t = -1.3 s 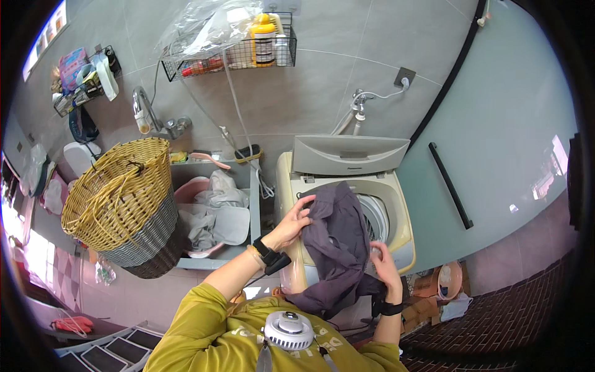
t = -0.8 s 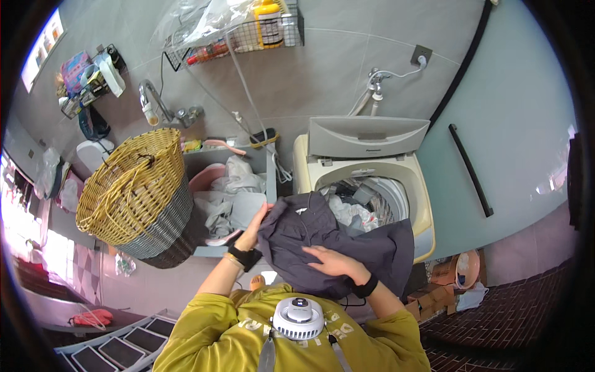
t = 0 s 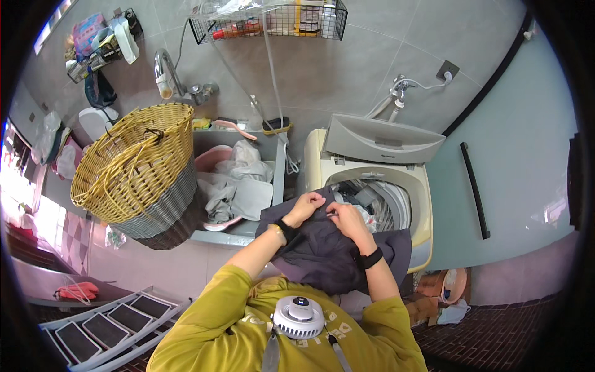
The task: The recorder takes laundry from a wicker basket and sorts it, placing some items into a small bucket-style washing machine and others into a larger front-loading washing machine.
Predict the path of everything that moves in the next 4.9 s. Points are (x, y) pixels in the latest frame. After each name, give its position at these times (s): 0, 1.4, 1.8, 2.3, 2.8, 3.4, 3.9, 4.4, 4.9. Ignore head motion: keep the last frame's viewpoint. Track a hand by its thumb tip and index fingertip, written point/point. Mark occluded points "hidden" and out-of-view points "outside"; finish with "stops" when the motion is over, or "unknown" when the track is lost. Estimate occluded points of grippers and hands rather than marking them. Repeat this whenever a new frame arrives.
dark purple drawstring shorts: (330, 249) (327, 249) (324, 243) (320, 243) (321, 245) (324, 246) (325, 248) (324, 248) (321, 243)
left hand: (323, 202)/(322, 202) (313, 223)/(326, 223) (279, 180)/(286, 171) (247, 196)/(254, 195) (264, 222)/(266, 215) (288, 229)/(280, 226) (316, 222)/(315, 219) (307, 210)/(303, 210) (260, 216)/(250, 204)
right hand: (334, 215)/(330, 204) (333, 215)/(333, 212) (336, 208)/(333, 201) (330, 222)/(332, 221) (311, 218)/(311, 217) (321, 224)/(318, 222) (323, 215)/(325, 212) (321, 210)/(318, 203) (340, 216)/(351, 201)

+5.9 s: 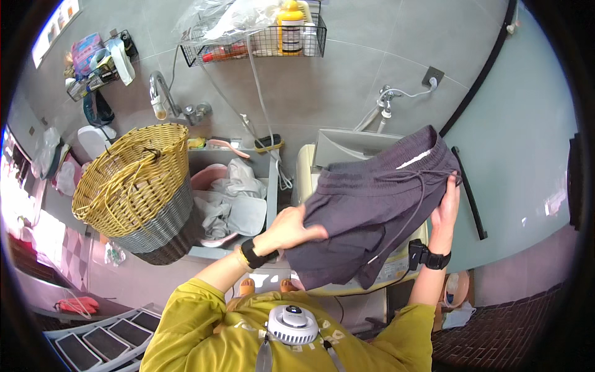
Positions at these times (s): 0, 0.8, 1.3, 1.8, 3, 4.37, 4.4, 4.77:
dark purple drawstring shorts: (370, 209) (344, 225) (339, 236) (326, 252) (316, 249) (381, 242) stops
left hand: (320, 227)/(308, 207) (336, 241)/(326, 209) (313, 237)/(314, 234) (296, 242)/(307, 235) (297, 258)/(307, 242) (176, 35)/(170, 30) (176, 31)/(169, 26) (184, 32)/(183, 28)
right hand: (455, 173)/(444, 163) (350, 237)/(352, 225) (340, 247)/(346, 235) (321, 261)/(336, 255) (317, 257)/(326, 247) (401, 241)/(407, 234) stops

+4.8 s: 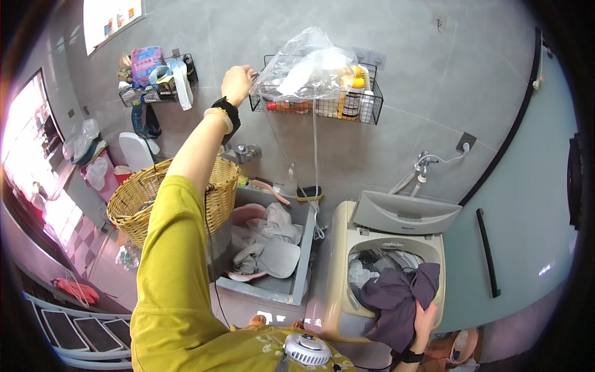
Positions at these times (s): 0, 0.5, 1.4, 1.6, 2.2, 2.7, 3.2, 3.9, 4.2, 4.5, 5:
dark purple drawstring shorts: (400, 298) (375, 289) (411, 282) (415, 281) hidden hidden hidden hidden hidden hidden hidden
small pink-purple item: (255, 87) (264, 104) stops
yellow and grey wicker basket: (177, 206) (177, 206) (177, 206) (177, 206) (173, 231) (188, 238) (288, 260) (294, 264) (296, 264) (291, 266) (288, 265)
light grey trousers: hidden hidden hidden hidden (135, 240) (135, 240) (135, 240) (135, 240) (266, 276) (314, 245) (414, 269)
left hand: (253, 75)/(251, 70) (348, 294)/(357, 281) (289, 275)/(291, 254) (209, 236)/(207, 220) (141, 286)/(145, 294) (120, 262)/(128, 256) (194, 279)/(203, 249) (203, 288)/(207, 258) (204, 288)/(210, 260) (202, 288)/(206, 259) (201, 286)/(206, 257)
right hand: (419, 301)/(424, 295) (386, 292)/(402, 285) (416, 288)/(427, 279) (412, 290)/(426, 280) (250, 182)/(254, 189) (250, 234)/(241, 212) (377, 270)/(372, 246) (317, 277)/(298, 253) (304, 279)/(295, 275) (429, 205)/(416, 185) (555, 153)/(556, 138)

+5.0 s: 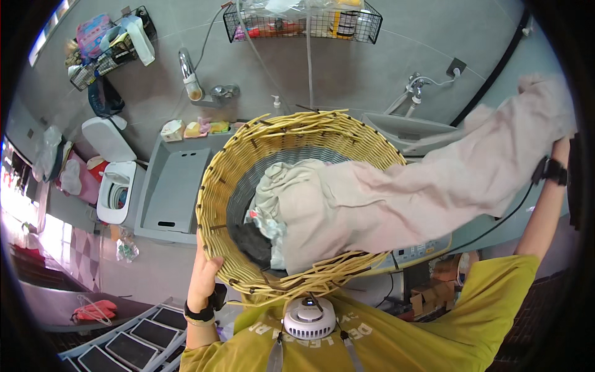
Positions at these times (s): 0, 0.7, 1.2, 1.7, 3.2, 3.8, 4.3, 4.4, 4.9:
yellow and grey wicker basket: (299, 206) (301, 205) (301, 202) (304, 206) (308, 203) (314, 213) stops
light grey trousers: (432, 191) (453, 157) (474, 165) (411, 186) hidden hidden hidden hidden hidden
beige trousers: (284, 181) (284, 181) (284, 181) (284, 181) (322, 181) (393, 114) (351, 111) (320, 171) (345, 99)
left hand: (219, 260)/(212, 223) (211, 260)/(206, 227) (208, 256)/(203, 226) (219, 266)/(209, 230) (230, 257)/(217, 222) (245, 254)/(231, 159) (293, 115)/(301, 104) (285, 104)/(292, 99) (309, 50)/(303, 28)
right hand: (552, 98)/(552, 86) (504, 109)/(499, 102) (552, 112)/(550, 112) (400, 197)/(400, 187) (383, 107)/(384, 104) outside (437, 19)/(427, 1) (390, 81)/(377, 61) (391, 85)/(379, 74)

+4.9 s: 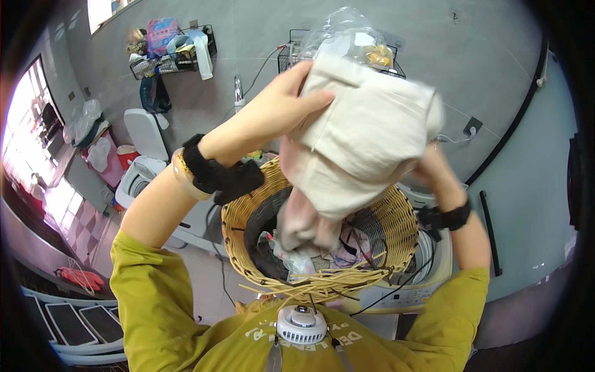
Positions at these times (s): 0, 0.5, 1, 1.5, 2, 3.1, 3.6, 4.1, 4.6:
pink plaid star-print garment: (353, 246) (353, 246) (353, 246) (353, 246) (353, 246) (334, 235) (444, 193) (477, 216) (434, 196)
left hand: (337, 100)/(336, 82) (248, 219)/(264, 198) (241, 218)/(264, 201) (238, 218)/(261, 203) (237, 223)/(261, 208) (246, 229)/(271, 215) (246, 227)/(269, 213) (244, 224)/(264, 211) (354, 261)/(365, 183)

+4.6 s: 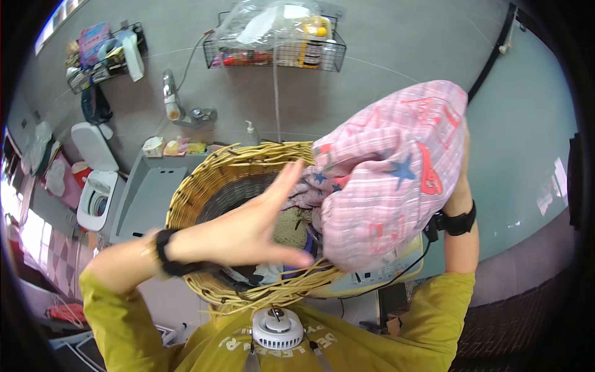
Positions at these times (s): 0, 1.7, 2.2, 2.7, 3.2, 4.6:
pink plaid star-print garment: (390, 177) (317, 211) (322, 215) (327, 220) (333, 219) (360, 162)
left hand: (301, 263)/(304, 171) (253, 240)/(282, 185) (251, 251)/(289, 208) (252, 265)/(295, 236) (263, 266)/(305, 242) (176, 97)/(184, 82)
right hand: (453, 109)/(434, 99) outside (453, 329)/(441, 351) (448, 347)/(446, 363) (372, 297)/(347, 255) (413, 184)/(419, 155)

